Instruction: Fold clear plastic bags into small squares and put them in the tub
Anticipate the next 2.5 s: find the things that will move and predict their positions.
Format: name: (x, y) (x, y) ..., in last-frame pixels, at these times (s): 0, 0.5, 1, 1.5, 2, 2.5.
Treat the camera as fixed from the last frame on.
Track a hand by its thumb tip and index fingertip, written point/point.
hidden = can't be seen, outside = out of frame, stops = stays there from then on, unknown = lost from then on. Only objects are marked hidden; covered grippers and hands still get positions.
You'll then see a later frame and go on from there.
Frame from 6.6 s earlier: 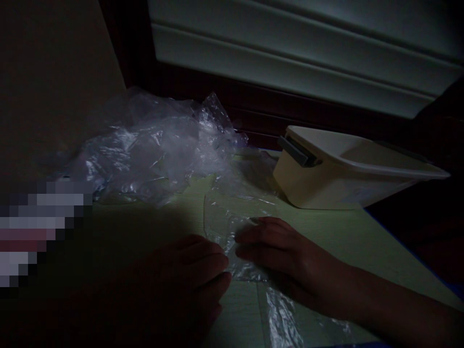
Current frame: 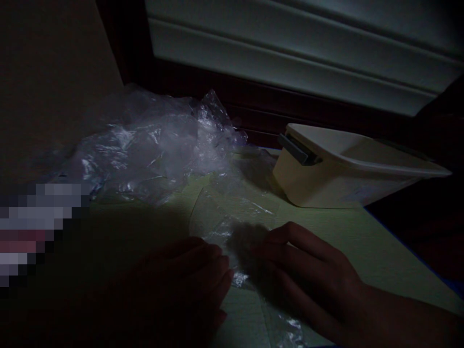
clear plastic bag: (239, 251) (238, 251) (236, 252) (241, 252) (233, 258) (234, 259)
left hand: (227, 301)/(233, 291) (234, 292)/(233, 277) (216, 298)/(231, 292) (237, 304)/(221, 305) unknown
right hand: (275, 265)/(253, 270) (254, 272)/(239, 277) (257, 292)/(232, 286) (258, 245)/(242, 246) (259, 263)/(238, 266) (266, 289)/(248, 291)

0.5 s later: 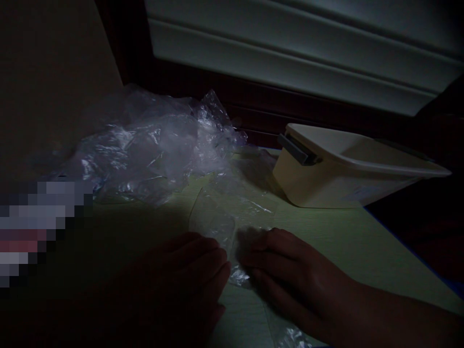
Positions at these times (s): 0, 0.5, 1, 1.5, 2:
left hand: (234, 292)/(233, 277) (216, 298)/(231, 292) (237, 304)/(221, 305) unknown
right hand: (254, 272)/(239, 277) (257, 292)/(232, 286) (258, 245)/(242, 246) (259, 263)/(238, 266) (266, 290)/(248, 291)

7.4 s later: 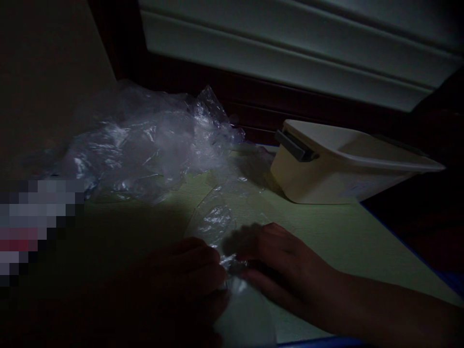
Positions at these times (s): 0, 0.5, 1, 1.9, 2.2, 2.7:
clear plastic bag: (228, 253) (228, 252) (226, 241) (226, 236) stops
left hand: (226, 323)/(223, 309) (233, 325)/(228, 309) (221, 294)/(228, 295) (197, 239)/(201, 250) (200, 237)/(203, 246) (199, 237)/(208, 249)
right hand: (241, 275)/(240, 273) (240, 262)/(245, 271) (236, 266)/(236, 268) (236, 271)/(235, 267) (239, 269)/(233, 267) (238, 311)/(227, 298)

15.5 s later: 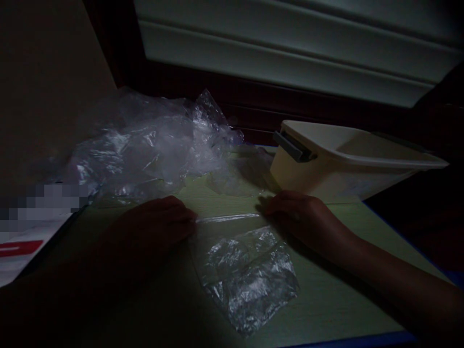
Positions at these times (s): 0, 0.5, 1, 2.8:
clear plastic bag: (245, 266) (247, 257) (245, 265) (239, 248)
right hand: (271, 214)/(259, 219) (273, 217)/(260, 216) (233, 232)/(213, 223) (269, 200)/(269, 206)

